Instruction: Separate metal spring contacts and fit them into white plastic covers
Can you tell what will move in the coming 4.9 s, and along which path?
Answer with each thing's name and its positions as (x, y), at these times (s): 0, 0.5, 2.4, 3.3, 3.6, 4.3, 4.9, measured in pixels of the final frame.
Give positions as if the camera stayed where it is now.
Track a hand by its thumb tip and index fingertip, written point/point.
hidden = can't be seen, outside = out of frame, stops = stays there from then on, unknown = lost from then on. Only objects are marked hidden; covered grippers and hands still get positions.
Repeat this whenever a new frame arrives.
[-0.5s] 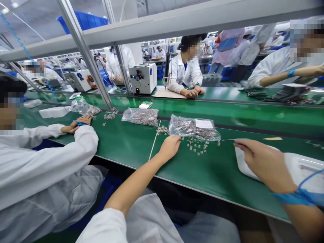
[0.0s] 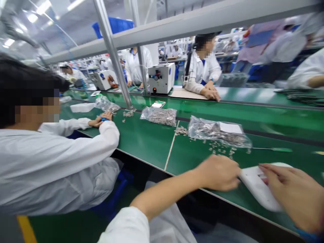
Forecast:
white plastic cover: (263, 184) (248, 170) (219, 173) (176, 155) (149, 139) (144, 134) (144, 134)
white plastic cover: hidden hidden hidden outside outside (221, 171) (221, 174)
left hand: (223, 168)/(218, 163) (266, 209)/(258, 192) (231, 193)/(217, 177) (174, 174)/(170, 161) (147, 148)/(144, 142) (235, 200)/(220, 179) (232, 194)/(214, 180)
right hand: (262, 165)/(257, 164) (256, 158)/(265, 156) unknown

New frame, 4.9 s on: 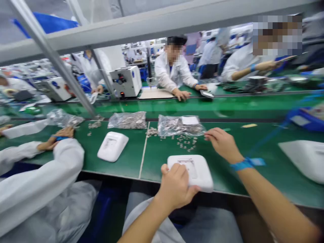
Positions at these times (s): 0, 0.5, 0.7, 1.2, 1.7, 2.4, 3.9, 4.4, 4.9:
white plastic cover: (190, 172) (196, 175) (188, 170) (189, 170) (188, 170) (188, 170) (135, 145) stops
white plastic cover: (306, 159) (306, 159) (306, 159) (306, 159) (306, 159) (306, 159) hidden (204, 167) (206, 163)
left hand: (203, 188)/(189, 177) (208, 186)/(190, 178) (204, 181)/(190, 174) (201, 179)/(191, 174) (197, 176)/(191, 174) (197, 177)/(191, 173) (168, 166)/(160, 149) (197, 195)/(199, 171) (191, 183)/(197, 167)
right hand: (208, 135)/(204, 135) (199, 161)/(190, 161) (192, 156)/(192, 158) (190, 159)/(191, 162) (190, 158)/(191, 161) (192, 162)/(190, 166) unknown

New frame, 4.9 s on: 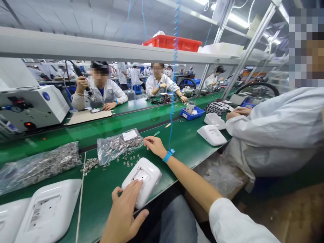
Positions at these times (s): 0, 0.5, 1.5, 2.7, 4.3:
white plastic cover: (142, 181) (142, 181) (141, 187) (136, 195) (130, 190)
left hand: (143, 206)/(143, 184) (146, 210)/(144, 181) (145, 210)/(144, 181) (154, 224)/(146, 186) (155, 225)/(144, 182)
right hand: (143, 140)/(143, 142) (138, 138)/(142, 144) (135, 165)/(129, 166) (135, 180)/(138, 179) (140, 175)/(139, 177)

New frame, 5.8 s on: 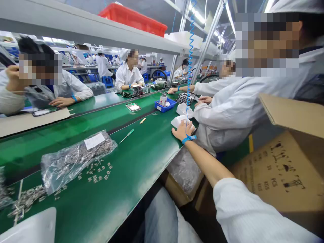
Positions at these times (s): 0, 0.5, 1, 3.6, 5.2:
white plastic cover: (182, 124) (161, 142) (100, 204) (100, 235) (102, 233)
right hand: (174, 128)/(183, 121) (147, 152)/(153, 145) (98, 160)/(98, 161) (99, 197)/(107, 195) (121, 180)/(126, 182)

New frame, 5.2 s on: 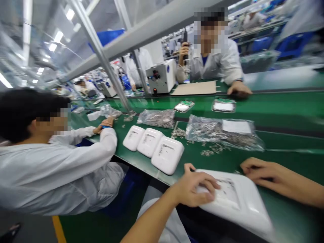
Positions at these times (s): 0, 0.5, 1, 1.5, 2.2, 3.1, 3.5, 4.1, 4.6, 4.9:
white plastic cover: (233, 199) (214, 182) (233, 181) (232, 177) (230, 180) (228, 180) (231, 182) (198, 175) (175, 165) (167, 155)
left hand: (213, 197)/(215, 185) (201, 176)/(204, 174) (227, 193)/(232, 178) (231, 198)/(229, 188) (232, 199)/(226, 189) (234, 201)/(223, 189) (233, 204)/(224, 190) (196, 199)/(194, 180) (178, 184)/(175, 169) (167, 169)/(164, 158)
right hand: (243, 177)/(243, 184) (240, 168)/(229, 161) (246, 151)/(242, 151) (238, 162)/(233, 163) (231, 167)/(231, 171) (232, 172)/(229, 177) (303, 174)/(305, 177) (278, 178)/(280, 181) (234, 155)/(233, 154) (206, 159)/(202, 144)

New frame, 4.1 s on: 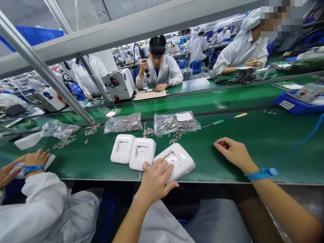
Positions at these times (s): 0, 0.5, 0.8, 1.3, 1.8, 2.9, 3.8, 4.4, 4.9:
white plastic cover: (174, 162) (155, 162) (146, 156) (137, 148) stops
small metal spring contacts: hidden hidden hidden hidden (190, 130) (185, 131) (185, 130) (181, 134) (181, 134)
left hand: (178, 182)/(173, 167) (162, 177)/(156, 164) (150, 168)/(144, 159) (185, 144)/(181, 140) (175, 140)/(181, 135) (182, 132)/(183, 131) (182, 132)/(184, 132) (174, 133)/(178, 130) (171, 137)/(172, 138)
right hand: (215, 144)/(216, 145) (192, 138)/(191, 138) (176, 147)/(171, 137) (188, 137)/(185, 139) (190, 130)/(190, 129) (185, 130)/(187, 130) (187, 130)/(189, 129) (189, 133)/(187, 132) (180, 144)/(177, 140)

